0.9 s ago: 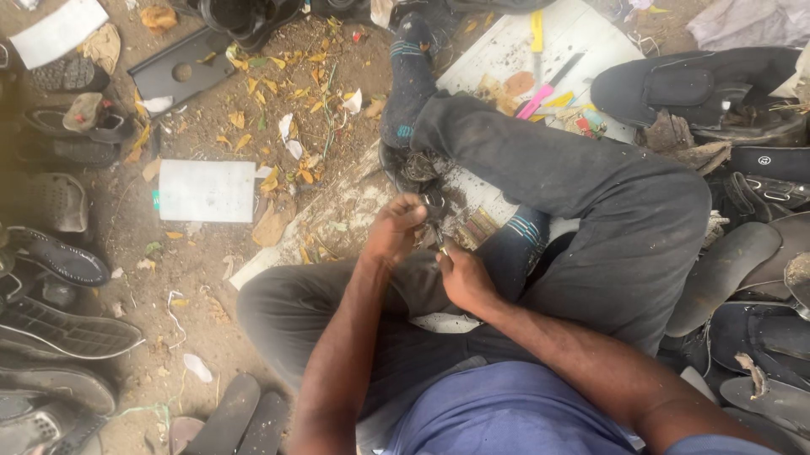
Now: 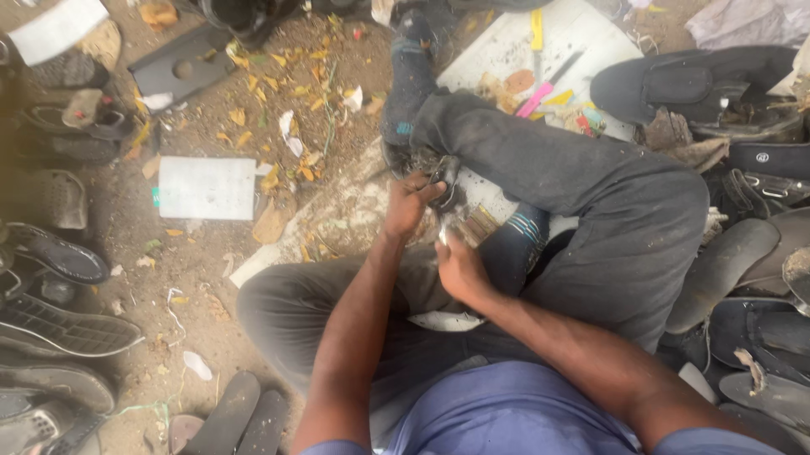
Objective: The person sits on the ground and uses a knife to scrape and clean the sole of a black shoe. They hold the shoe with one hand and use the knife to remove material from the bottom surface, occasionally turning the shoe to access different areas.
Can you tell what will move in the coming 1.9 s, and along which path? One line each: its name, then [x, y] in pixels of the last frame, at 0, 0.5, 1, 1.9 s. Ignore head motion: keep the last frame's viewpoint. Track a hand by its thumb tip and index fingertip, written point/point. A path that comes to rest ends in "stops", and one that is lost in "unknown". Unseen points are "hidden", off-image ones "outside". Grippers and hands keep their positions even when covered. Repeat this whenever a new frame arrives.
black shoe: [428, 181] [434, 179] [442, 179] [397, 177]
knife with yellow handle: [444, 240] [433, 223] [464, 241] [431, 204]
left hand: [441, 186]/[437, 201] [427, 168]/[431, 176] [429, 202]/[435, 195] [403, 171]/[400, 176]
right hand: [438, 247]/[443, 237] [435, 233]/[436, 229] [456, 248]/[460, 231] [436, 214]/[434, 207]

